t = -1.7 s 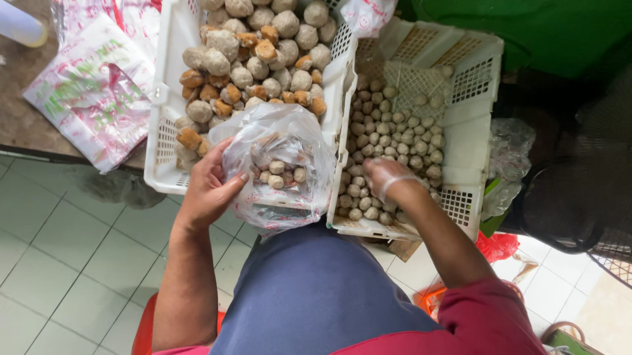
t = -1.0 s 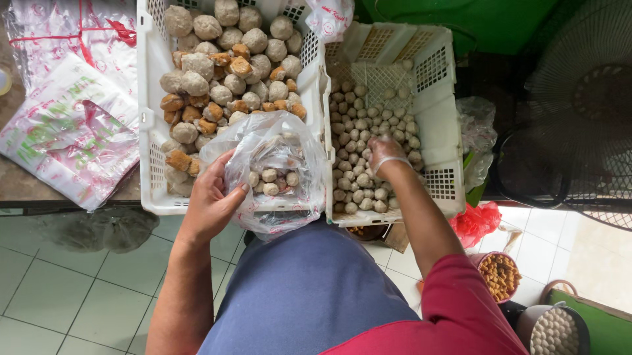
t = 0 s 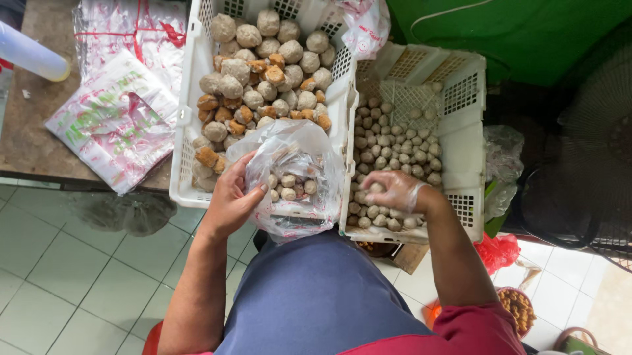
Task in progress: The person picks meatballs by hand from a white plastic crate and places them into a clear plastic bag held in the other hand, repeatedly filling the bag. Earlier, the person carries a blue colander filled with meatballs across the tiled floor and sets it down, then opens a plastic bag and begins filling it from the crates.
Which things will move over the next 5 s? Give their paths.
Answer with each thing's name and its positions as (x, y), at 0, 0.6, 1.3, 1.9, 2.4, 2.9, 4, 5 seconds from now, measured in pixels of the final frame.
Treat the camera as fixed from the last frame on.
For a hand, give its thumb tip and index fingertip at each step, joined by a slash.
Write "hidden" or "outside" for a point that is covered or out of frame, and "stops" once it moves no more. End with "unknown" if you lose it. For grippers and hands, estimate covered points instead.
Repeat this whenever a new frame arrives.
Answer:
right hand: (365, 201)/(361, 190) (366, 176)/(363, 165) (364, 147)/(357, 144) (340, 171)/(335, 152) (359, 172)/(359, 164) (376, 147)/(373, 143) (388, 158)/(380, 153) (378, 174)/(380, 172)

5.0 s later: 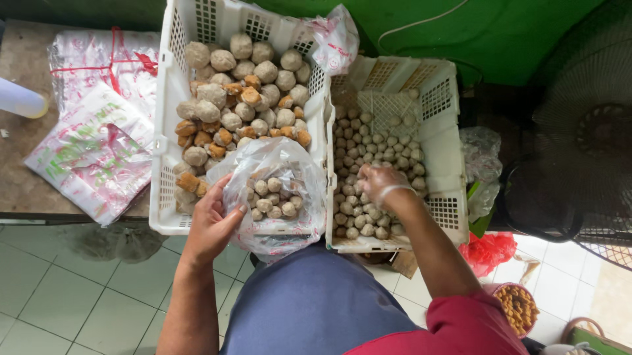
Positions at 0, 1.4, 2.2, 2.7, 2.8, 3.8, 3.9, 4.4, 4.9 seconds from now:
small grey meatball: hidden hidden hidden hidden hidden (340, 197) (298, 196) hidden hidden
right hand: (362, 183)/(364, 180) (345, 139)/(343, 131) (346, 125)/(342, 117) (364, 159)/(366, 154) (352, 199)/(348, 193) (332, 203)/(321, 197) (318, 206)/(304, 189) (349, 120)/(341, 111) (319, 208)/(306, 189)

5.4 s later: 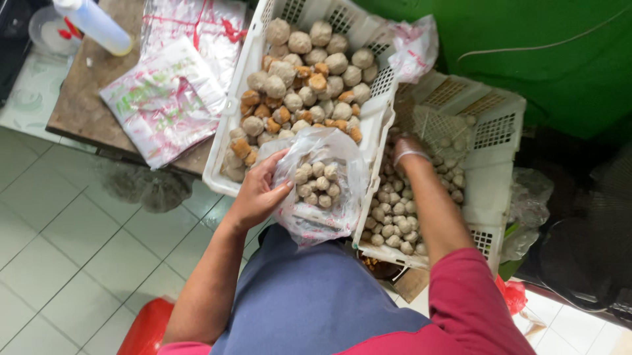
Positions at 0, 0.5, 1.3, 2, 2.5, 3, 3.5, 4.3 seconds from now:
right hand: (394, 149)/(392, 139) (353, 193)/(348, 179) (376, 216)/(369, 201) (394, 197)/(393, 197) (405, 162)/(399, 154) (371, 215)/(361, 194) (399, 162)/(395, 156) (391, 158)/(394, 153)

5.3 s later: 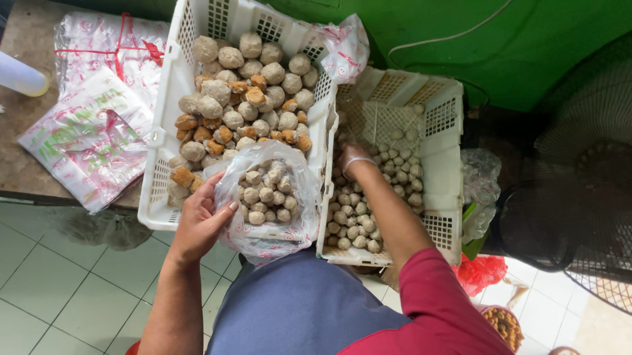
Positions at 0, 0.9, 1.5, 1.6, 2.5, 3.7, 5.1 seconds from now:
right hand: (341, 161)/(340, 152) (346, 155)/(341, 148) (367, 145)/(365, 134) (393, 127)/(401, 109) (335, 189)/(348, 172) (323, 213)/(324, 198) (327, 216)/(318, 196)

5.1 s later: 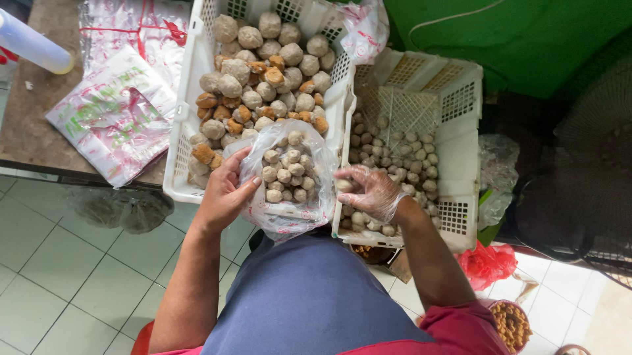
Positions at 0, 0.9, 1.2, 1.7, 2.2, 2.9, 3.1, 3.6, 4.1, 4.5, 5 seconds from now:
right hand: (343, 196)/(334, 177) (345, 191)/(336, 165) (361, 194)/(359, 182) (345, 203)/(338, 180) (368, 207)/(365, 200) (358, 190)/(356, 184) (363, 201)/(362, 184) (377, 204)/(364, 195) (339, 183)/(337, 166) (361, 198)/(356, 190) (375, 174)/(372, 166)

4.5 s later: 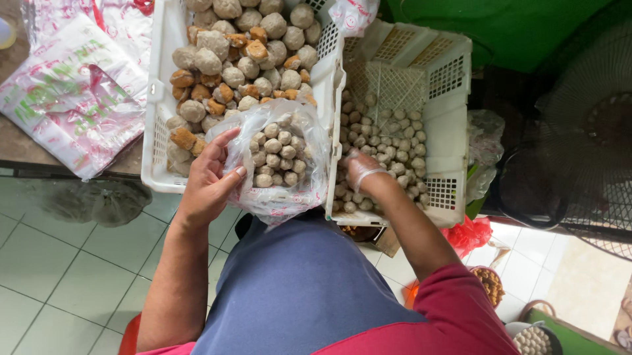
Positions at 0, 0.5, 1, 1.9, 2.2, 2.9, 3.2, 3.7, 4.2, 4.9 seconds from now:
left hand: (242, 171)/(239, 131) (240, 171)/(235, 130) (241, 169)/(235, 126) (239, 170)/(232, 129) (235, 164)/(220, 126) (229, 150)/(232, 132) (219, 151)/(234, 134) (240, 177)/(238, 133) (232, 178)/(233, 134) (233, 175)/(233, 130)
right hand: (349, 177)/(344, 170) (364, 153)/(361, 144) (338, 182)/(340, 161) (335, 187)/(325, 165) (353, 150)/(351, 142) (307, 177)/(296, 148) (381, 150)/(382, 142) (361, 174)/(358, 166) (370, 166)/(367, 152) (358, 124)/(359, 112)

